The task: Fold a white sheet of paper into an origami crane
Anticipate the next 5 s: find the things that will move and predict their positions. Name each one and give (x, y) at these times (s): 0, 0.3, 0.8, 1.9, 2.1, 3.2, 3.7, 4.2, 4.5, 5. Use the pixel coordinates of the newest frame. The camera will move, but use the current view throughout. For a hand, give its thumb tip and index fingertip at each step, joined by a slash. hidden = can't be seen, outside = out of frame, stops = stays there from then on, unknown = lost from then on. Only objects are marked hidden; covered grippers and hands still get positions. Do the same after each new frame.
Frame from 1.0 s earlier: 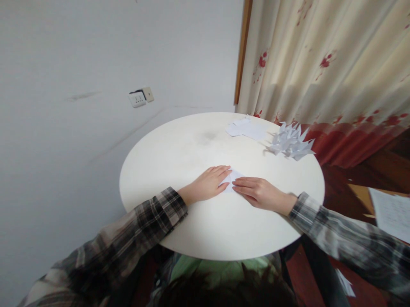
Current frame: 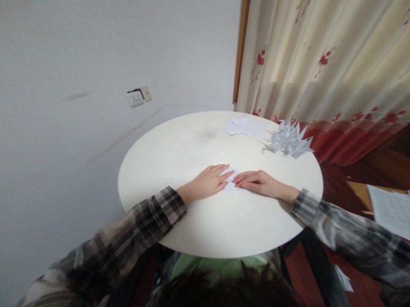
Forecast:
right hand: (243, 186)/(236, 189) (241, 189)/(235, 185) (240, 190)/(233, 184) (241, 192)/(232, 184) (241, 192)/(232, 184) (240, 191)/(230, 184) (239, 191)/(229, 184) (239, 191)/(229, 183) (242, 182)/(233, 183) (252, 191)/(241, 182)

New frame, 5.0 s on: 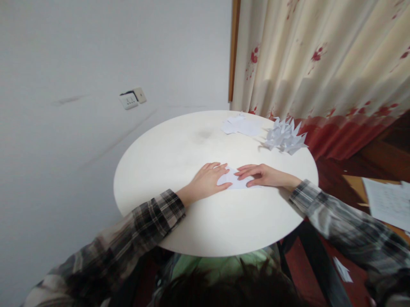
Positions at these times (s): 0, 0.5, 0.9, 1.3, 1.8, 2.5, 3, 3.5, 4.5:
right hand: (249, 189)/(238, 180) (255, 189)/(243, 181) (244, 181)/(235, 175) (255, 184)/(244, 181) (267, 192)/(256, 188) (252, 190)/(241, 183) (245, 189)/(236, 177) (233, 181)/(226, 171) (252, 187)/(238, 166)

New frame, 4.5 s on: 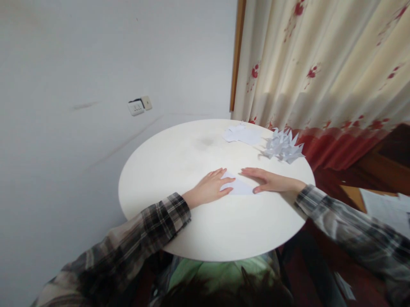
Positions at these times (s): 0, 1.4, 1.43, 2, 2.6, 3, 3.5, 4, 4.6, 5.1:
folded white paper: (234, 184) (236, 177) (236, 177) (236, 176) (225, 165) (224, 157) (230, 157) (227, 160) (225, 163) (227, 167)
left hand: (231, 190)/(234, 180) (234, 186)/(235, 175) (233, 186)/(235, 175) (232, 181)/(235, 177) (219, 168)/(223, 165) (216, 161)/(220, 159) (221, 162)/(225, 155) (216, 163)/(224, 151) (216, 159)/(222, 156) (218, 149)/(228, 153)
right hand: (254, 193)/(241, 173) (239, 149)/(231, 159) (239, 149)/(232, 158) (239, 149)/(232, 158) (251, 141)/(235, 147) (227, 158)/(231, 147) (229, 164)/(228, 158) (228, 164)/(225, 155) (238, 160)/(235, 153) (240, 160)/(233, 157)

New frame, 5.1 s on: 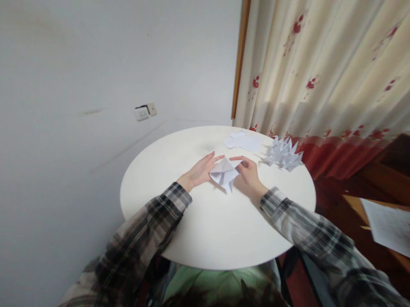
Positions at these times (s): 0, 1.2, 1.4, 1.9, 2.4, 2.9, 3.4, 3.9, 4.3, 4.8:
folded white paper: (225, 172) (221, 174) (225, 171) (226, 176) (227, 176) (217, 169) (222, 188) (224, 183) (222, 185) (226, 178)
left hand: (216, 155)/(226, 159) (215, 157)/(217, 160) (213, 158)/(215, 159) (219, 162)/(220, 164) (219, 163)/(220, 165) (209, 157)/(208, 160) (224, 169)/(223, 170) (227, 174)/(223, 173) (224, 165)/(221, 166) (224, 168)/(221, 171)
right hand: (238, 166)/(231, 162) (235, 166)/(232, 159) (239, 165)/(237, 165) (223, 180)/(216, 176) (224, 180)/(217, 176) (237, 164)/(231, 163) (222, 174)/(226, 178) (226, 168)/(228, 171) (224, 172)/(227, 175) (229, 165)/(230, 169)

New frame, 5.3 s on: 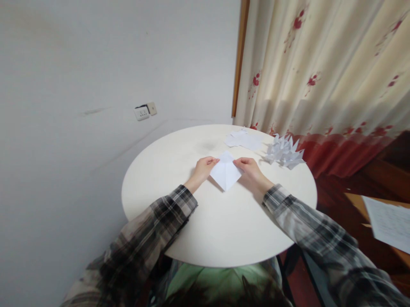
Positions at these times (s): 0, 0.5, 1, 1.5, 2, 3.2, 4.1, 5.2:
folded white paper: (225, 172) (227, 171) (226, 162) (228, 154) (225, 159) (222, 180) (224, 185) (226, 186)
left hand: (221, 160)/(219, 165) (221, 158)/(220, 162) (233, 173)/(233, 171) (232, 172)/(232, 175) (225, 164)/(224, 160) (221, 172)/(221, 165) (227, 171)/(224, 172) (227, 170)/(225, 171)
right hand: (234, 162)/(235, 166) (234, 161)/(234, 166) (240, 156)/(237, 158) (243, 155)/(241, 160) (240, 156)/(240, 164) (228, 172)/(226, 165) (227, 170)/(230, 173) (226, 169)/(228, 170)

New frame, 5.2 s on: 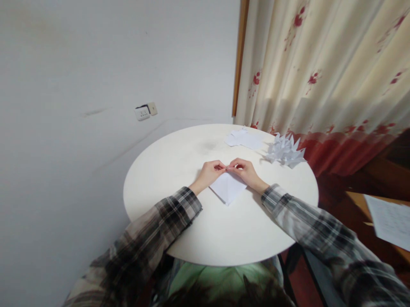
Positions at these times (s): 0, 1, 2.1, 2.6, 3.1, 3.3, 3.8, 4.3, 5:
folded white paper: (227, 185) (227, 180) (228, 164) (228, 162) (225, 164) (226, 163) (230, 158) (227, 163) (226, 171)
left hand: (228, 169)/(226, 171) (225, 164)/(224, 168) (222, 161)/(224, 162) (219, 160)/(220, 160) (230, 172)/(228, 181) (227, 173)/(226, 179) (228, 169)/(225, 178) (225, 168)/(219, 178) (215, 159)/(213, 153)
right hand: (228, 169)/(229, 169) (230, 165)/(230, 170) (239, 162)/(237, 161) (238, 163)/(236, 159) (237, 163)/(237, 160) (234, 169)/(232, 163) (238, 162)/(238, 161) (234, 167)/(233, 165) (234, 167)/(236, 157)

